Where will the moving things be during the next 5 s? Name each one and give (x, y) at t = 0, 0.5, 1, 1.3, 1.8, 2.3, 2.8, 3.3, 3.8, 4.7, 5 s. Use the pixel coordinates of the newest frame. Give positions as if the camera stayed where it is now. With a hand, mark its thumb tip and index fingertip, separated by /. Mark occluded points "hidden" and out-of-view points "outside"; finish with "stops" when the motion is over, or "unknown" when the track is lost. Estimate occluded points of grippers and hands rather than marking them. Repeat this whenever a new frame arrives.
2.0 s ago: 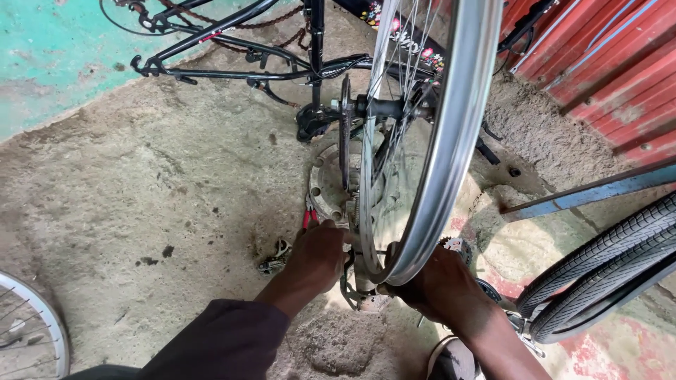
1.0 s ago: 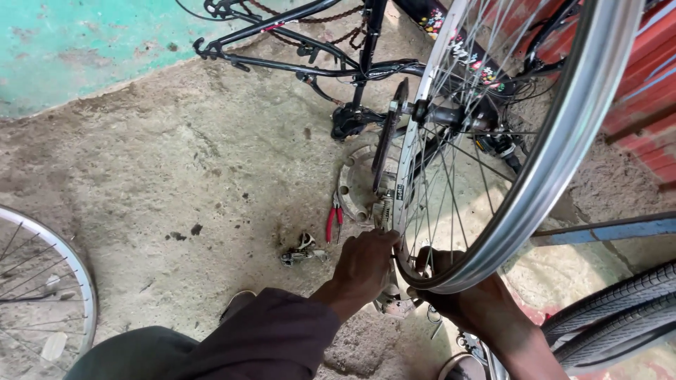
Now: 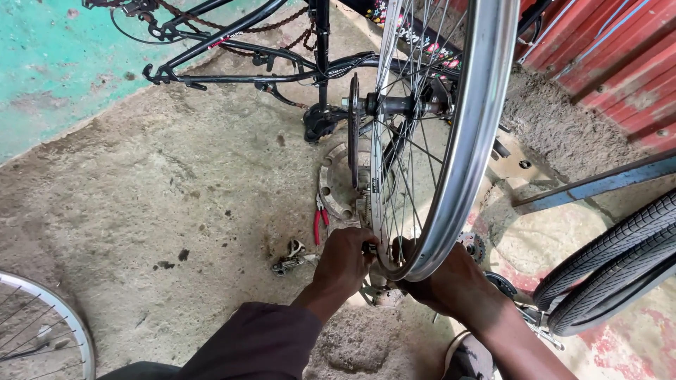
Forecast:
left hand: (371, 241)/(382, 247) (363, 239)/(372, 227) (354, 187)/(384, 221) (354, 247)/(351, 229) (340, 266)/(344, 243) (358, 195)/(362, 200) (342, 149)/(371, 184) (358, 190)/(365, 207) (366, 211)/(365, 216) (341, 257)/(341, 251) (359, 230)/(360, 227)
right hand: (396, 280)/(407, 270) (394, 279)/(411, 270) (401, 281)/(424, 273) (405, 283)/(422, 276) (408, 287)/(421, 271) (412, 290)/(422, 273) (404, 281)/(416, 273) (407, 265)/(412, 272) (411, 267)/(412, 276) (394, 275)/(402, 266) (393, 274)/(401, 265)

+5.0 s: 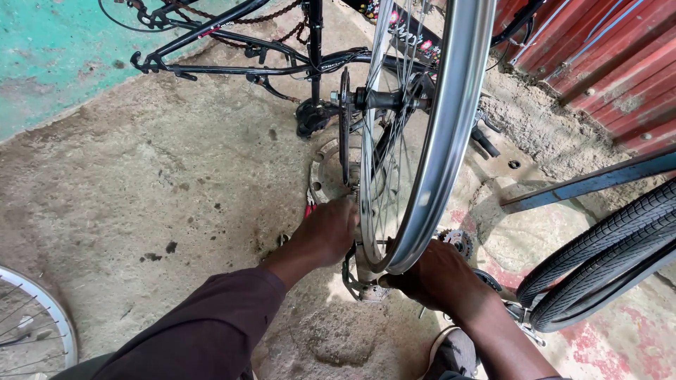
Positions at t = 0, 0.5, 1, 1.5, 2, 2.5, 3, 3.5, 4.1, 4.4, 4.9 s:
left hand: (350, 225)/(351, 222) (340, 129)/(375, 169) (360, 178)/(367, 192) (359, 187)/(363, 197) (360, 190)/(362, 197) (357, 190)/(358, 195) (358, 190)/(356, 197) (364, 189)/(362, 198) (369, 186)/(372, 218) (365, 174)/(361, 194) (337, 174)/(351, 183)
right hand: (382, 270)/(391, 261) (383, 270)/(392, 262) (384, 270)/(392, 263) (384, 269)/(393, 263) (385, 269)/(394, 264) (386, 270)/(395, 265) (386, 269)/(395, 265) (387, 267)/(396, 266) (386, 266)/(396, 264) (387, 262)/(404, 257) (402, 257)/(432, 269)

